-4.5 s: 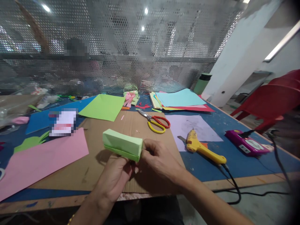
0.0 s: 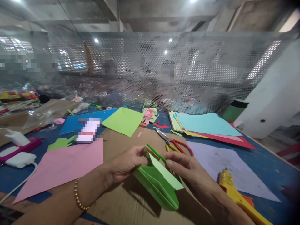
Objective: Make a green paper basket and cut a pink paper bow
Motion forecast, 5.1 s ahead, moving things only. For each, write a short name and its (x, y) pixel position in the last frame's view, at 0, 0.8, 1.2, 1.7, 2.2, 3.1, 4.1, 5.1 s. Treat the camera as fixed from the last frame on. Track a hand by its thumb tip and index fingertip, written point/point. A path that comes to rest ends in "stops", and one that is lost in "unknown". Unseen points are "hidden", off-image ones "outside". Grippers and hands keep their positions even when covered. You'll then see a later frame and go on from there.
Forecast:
green paper basket with handle: (159, 182) (161, 184) (163, 191) (162, 192) (161, 193) (159, 189) (161, 160) (162, 166)
left hand: (159, 165)/(159, 159) (160, 167)/(160, 164) (161, 176)/(164, 171) (162, 173)/(163, 171) (161, 177)/(162, 173) (160, 170)/(159, 167) (157, 157)/(160, 147) (160, 160)/(161, 155)
right hand: (164, 161)/(159, 159) (161, 160)/(159, 155) (163, 162)/(158, 161) (164, 161)/(159, 163) (169, 163)/(160, 160) (163, 158)/(158, 153) (167, 160)/(163, 149) (169, 156)/(166, 158)

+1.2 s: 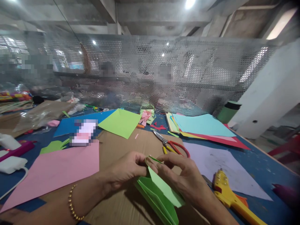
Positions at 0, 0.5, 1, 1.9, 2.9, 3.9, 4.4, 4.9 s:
green paper basket with handle: (159, 194) (159, 194) (158, 195) (156, 192) (157, 161) (158, 168) stops
left hand: (158, 178)/(160, 173) (158, 175)/(160, 173) (157, 179)/(159, 175) (156, 172)/(156, 169) (154, 159)/(157, 149) (157, 162)/(157, 157) (154, 158)/(155, 158) (154, 159)/(155, 158)
right hand: (160, 163)/(155, 163) (161, 163)/(155, 165) (165, 165)/(157, 162) (160, 160)/(155, 155) (163, 162)/(160, 151) (166, 158)/(163, 160) stops

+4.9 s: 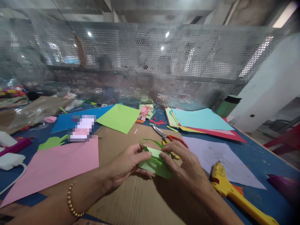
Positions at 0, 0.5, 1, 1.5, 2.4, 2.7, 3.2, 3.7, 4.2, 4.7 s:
green paper basket with handle: (156, 162) (157, 161) (153, 158) (153, 149) (154, 155) (154, 157) (156, 158) (155, 158) (155, 154) (157, 153)
left hand: (154, 153)/(155, 152) (153, 154)/(156, 151) (151, 150)/(154, 148) (147, 143)/(152, 139) (150, 148)/(153, 143) (152, 150)/(154, 147) (154, 152)/(156, 148) (150, 144)/(156, 145) (145, 140)/(153, 144) (144, 149)/(149, 142)
right hand: (164, 152)/(162, 155) (166, 148)/(162, 150) (248, 199)/(243, 191) (221, 185)/(217, 171) (166, 149)/(159, 150) (164, 149)/(160, 150) (165, 150)/(161, 154) (167, 154)/(159, 155) (167, 153)/(159, 147) (168, 149)/(161, 145)

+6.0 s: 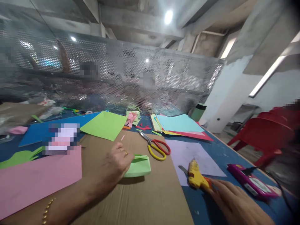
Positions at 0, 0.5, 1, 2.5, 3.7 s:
yellow hot glue gun: (200, 179) (179, 177) (148, 174) (139, 166) (136, 165)

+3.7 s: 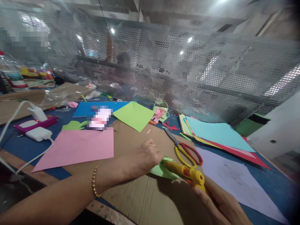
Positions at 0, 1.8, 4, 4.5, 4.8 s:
green paper basket with handle: (163, 169) (163, 169) (170, 155) stops
yellow hot glue gun: (187, 173) (189, 176) (257, 215) stops
left hand: (156, 158)/(157, 162) (159, 158)/(157, 164) (160, 146)/(165, 152) (162, 148)/(169, 150) (164, 150)/(172, 149)
right hand: (192, 187)/(184, 177) (196, 190)/(188, 178) (198, 171)/(190, 154) (178, 154)/(174, 144) (176, 157)/(171, 143)

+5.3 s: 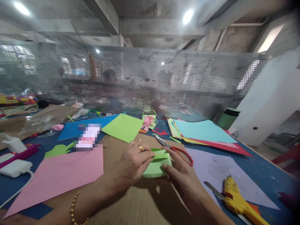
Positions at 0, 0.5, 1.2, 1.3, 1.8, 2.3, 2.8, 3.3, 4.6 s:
green paper basket with handle: (156, 164) (153, 166) (148, 171) (148, 172) (146, 178) (146, 182) (149, 185) (162, 176) (170, 176)
left hand: (151, 159)/(158, 157) (150, 156)/(155, 157) (145, 159)/(151, 164) (144, 160)/(150, 164) (144, 164)/(146, 169) (146, 166)/(146, 173) (147, 169)/(150, 175) (150, 151)/(150, 142) (164, 173)/(170, 168)
right hand: (162, 163)/(160, 148) (159, 165)/(160, 149) (155, 173)/(154, 151) (154, 174)/(153, 152) (155, 178)/(150, 156) (151, 173)/(149, 159) (154, 176)/(151, 160) (171, 172)/(168, 150) (178, 181)/(180, 161)

